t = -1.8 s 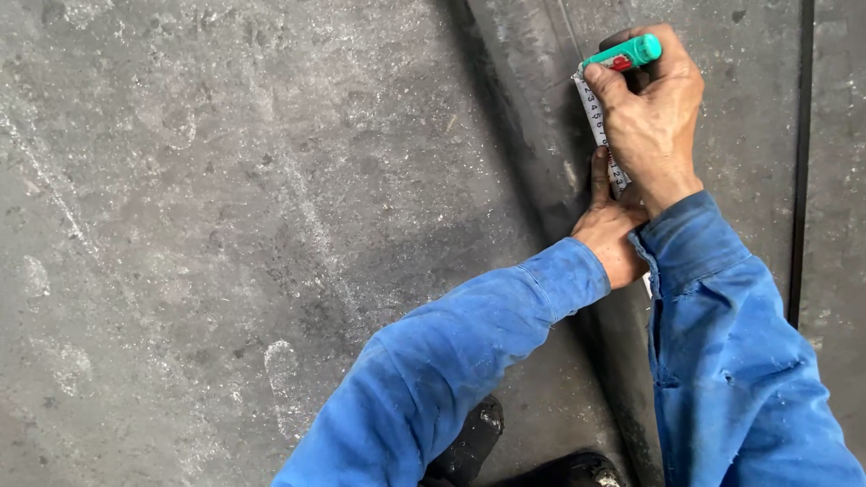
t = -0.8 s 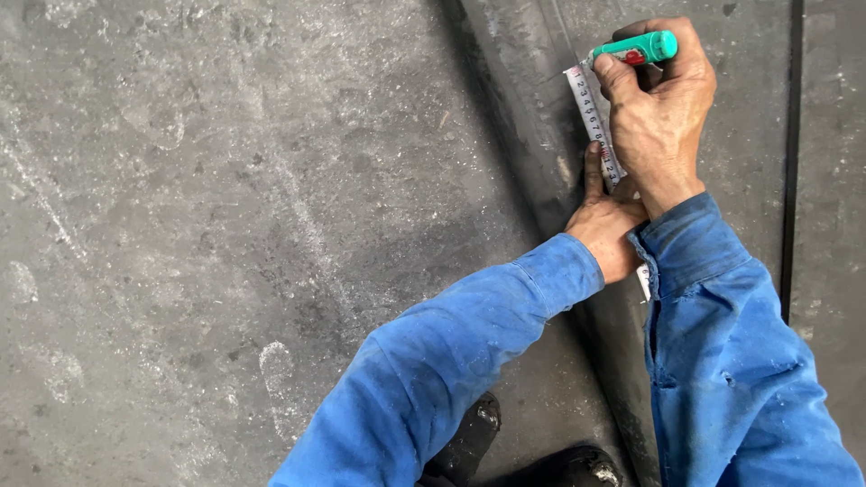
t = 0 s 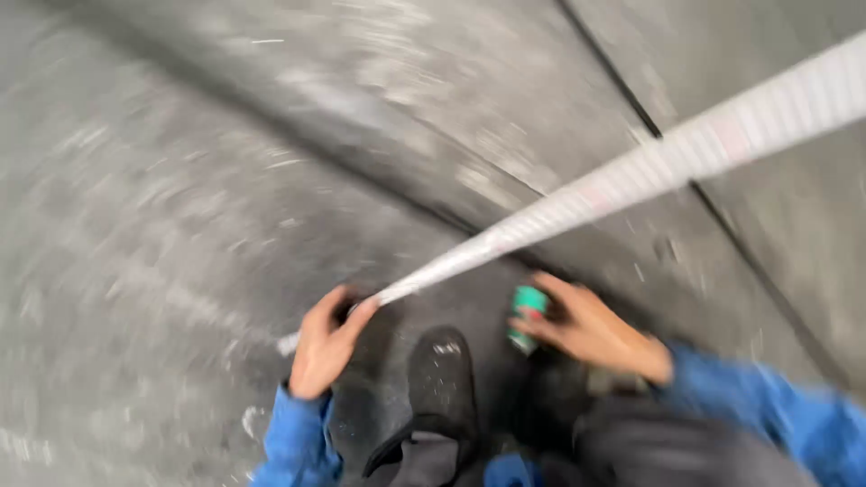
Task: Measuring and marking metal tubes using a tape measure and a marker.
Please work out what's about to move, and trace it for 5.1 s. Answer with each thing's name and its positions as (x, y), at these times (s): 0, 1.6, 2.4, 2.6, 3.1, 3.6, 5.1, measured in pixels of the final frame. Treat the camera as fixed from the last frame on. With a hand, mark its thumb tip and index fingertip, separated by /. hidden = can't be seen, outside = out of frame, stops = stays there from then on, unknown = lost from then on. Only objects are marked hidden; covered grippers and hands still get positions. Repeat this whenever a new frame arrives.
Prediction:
green marker pen: (526, 315) (464, 66) (700, 221) (745, 375) (745, 392) (743, 392) (733, 382)
white measuring tape strip: (582, 203) hidden (836, 175) stops
metal dividers: hidden (774, 258) (803, 400) (808, 398) (802, 392) (807, 392) (820, 369)
left hand: (373, 309)/(368, 292) (476, 97)/(480, 86) (709, 230)/(703, 223) (759, 386)/(759, 372) (758, 402)/(761, 389) (755, 401)/(759, 392) (754, 395)/(746, 394)
right hand: (522, 331)/(520, 299) (777, 281)/(772, 249) (808, 421)/(810, 418) (813, 419)/(816, 417) (809, 413)/(813, 412) (813, 414)/(816, 412) (827, 384)/(818, 381)

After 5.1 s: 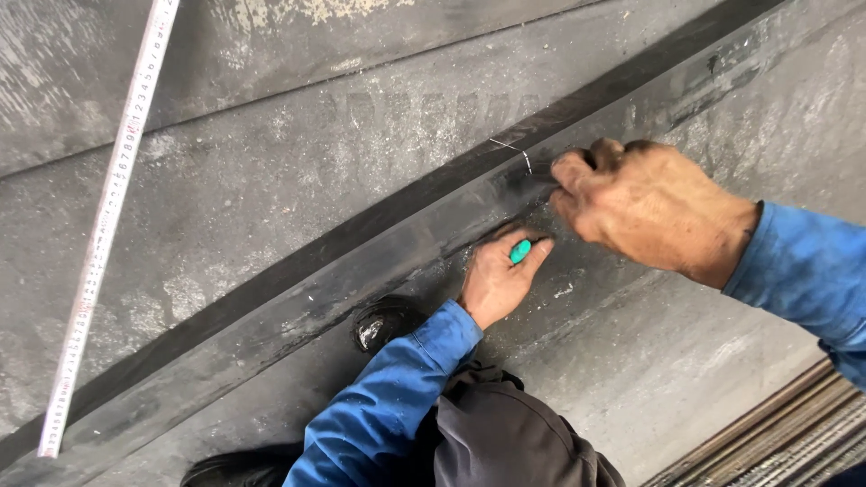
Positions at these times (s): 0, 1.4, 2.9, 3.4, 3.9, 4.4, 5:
green marker pen: (520, 252) (510, 214) (400, 295) (334, 342) (330, 348) (331, 351) (339, 341)
metal dividers: (575, 165) (542, 204) (459, 278) (360, 321) (356, 324) (346, 331) (316, 333)
left hand: (546, 249)/(546, 245) (538, 201)/(540, 229) (423, 276)/(432, 275) (335, 312)/(356, 314) (330, 319)/(349, 320) (326, 322)/(346, 314) (348, 329)/(364, 322)
right hand: (591, 182)/(583, 183) (566, 250)/(554, 226) (484, 302)/(478, 284) (385, 336)/(372, 327) (383, 340)/(368, 326) (375, 349)/(357, 331) (352, 354)/(338, 340)

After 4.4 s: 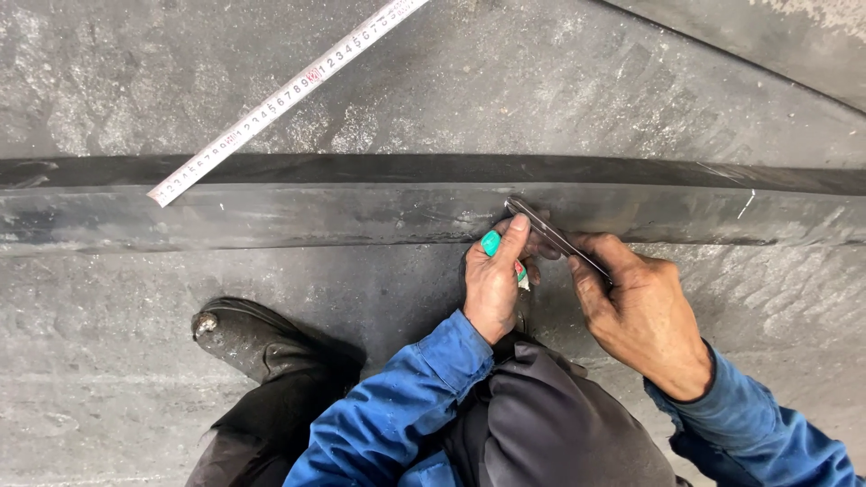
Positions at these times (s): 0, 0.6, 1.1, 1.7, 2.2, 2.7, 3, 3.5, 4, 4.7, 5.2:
green marker pen: (501, 253) (500, 249) (480, 236) (483, 233) (492, 272) (221, 103) (194, 122) outside (134, 325) (144, 293) (151, 296)
white measuring tape strip: (313, 76) (313, 76) (313, 76) (313, 76) (313, 76) (313, 76) (313, 51) (101, 32) outside stops
metal dividers: (560, 241) (526, 227) (522, 220) (511, 237) (497, 216) (545, 238) (568, 244) (576, 255) (204, 262) (219, 249) (189, 233)
left hand: (520, 223)/(535, 228) (530, 242)/(540, 244) (508, 223)/(527, 235) (510, 222)/(517, 247) (508, 277)/(507, 303) (240, 105)/(218, 64) (178, 118)/(186, 103) outside (133, 314)/(169, 294) (146, 289)/(176, 268) (146, 291)/(176, 270)
right hand: (584, 272)/(573, 246) (562, 263)/(548, 244) (541, 242)/(544, 239) (529, 292)/(517, 248) (508, 221)/(511, 215) (564, 240)/(547, 231) (585, 245)/(566, 237) (594, 278)/(599, 264) (210, 298)/(218, 273) (221, 281)/(231, 253) (204, 253)/(205, 230)

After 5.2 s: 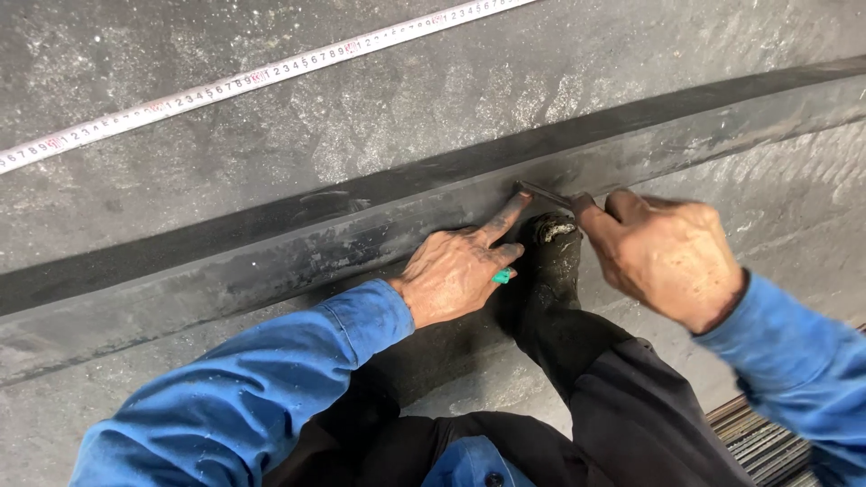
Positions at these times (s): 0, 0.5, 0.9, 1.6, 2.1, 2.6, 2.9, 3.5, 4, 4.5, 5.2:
green marker pen: (502, 276) (489, 279) (491, 234) (508, 206) (384, 132) (196, 284) (290, 336) (277, 314) (280, 312) (286, 317) (284, 301)
metal dividers: (564, 202) (527, 191) (534, 211) (525, 220) (525, 212) (538, 249) (316, 316) (276, 313) (270, 295) (215, 317) (220, 332)
left hand: (502, 271)/(513, 249) (481, 280)/(489, 262) (518, 243)/(509, 260) (534, 205)/(517, 237) (424, 127)/(424, 165) (174, 269)/(215, 294) (304, 320)/(327, 306) (276, 290)/(302, 279) (275, 289)/(303, 278) (288, 300)/(310, 288) (274, 275)/(311, 272)
right hand: (600, 210)/(585, 193) (569, 202)/(566, 189) (572, 224)/(570, 219) (555, 277)/(565, 224) (561, 229)/(554, 231) (569, 255)/(565, 247) (356, 326)/(349, 306) (311, 321)/(301, 309) (318, 311)/(312, 296) (258, 326)/(252, 319) (302, 348)/(271, 300)

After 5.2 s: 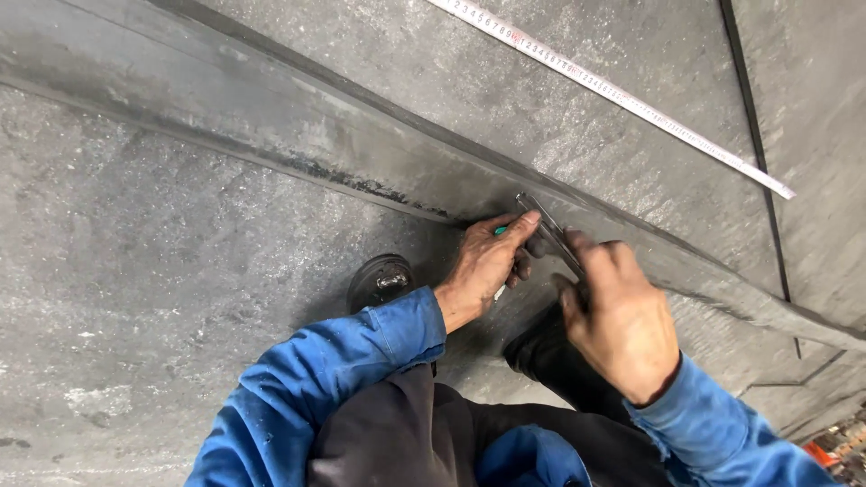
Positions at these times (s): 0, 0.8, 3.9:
white measuring tape strip: (574, 72) (574, 72) outside
metal dividers: (553, 235) (562, 227) outside
left hand: (531, 214)/(538, 227) (503, 212)/(518, 242) outside
right hand: (568, 280)/(570, 233) (580, 231)/(564, 220) (406, 143)/(412, 119)

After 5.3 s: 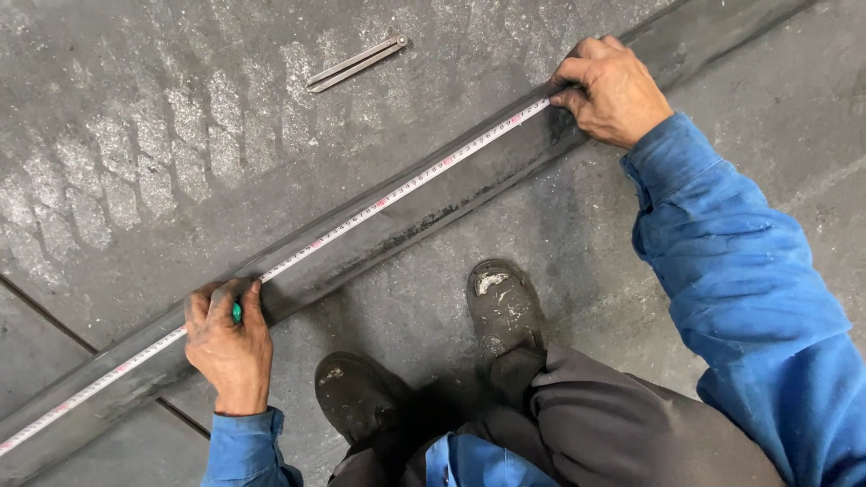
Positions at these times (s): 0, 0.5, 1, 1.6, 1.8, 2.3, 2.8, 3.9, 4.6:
green marker pen: (237, 313) (234, 309) (234, 309) (239, 307) (238, 304) (239, 298) (241, 289) (435, 200) (425, 219)
left hand: (254, 285)/(242, 283) (253, 283)/(242, 280) (252, 283)/(240, 278) (258, 281)/(243, 278) (255, 281)/(238, 274) (259, 297)/(183, 265) (262, 297)/(184, 258) (265, 281)/(246, 292) (269, 277)/(252, 281)
right hand: (561, 96)/(559, 84) (561, 96)/(558, 83) (560, 94)/(557, 81) (562, 95)/(561, 83) (550, 102)/(543, 67) (259, 284)/(244, 270) (252, 298)/(238, 277) (417, 210)/(426, 193) (409, 222)/(413, 209)

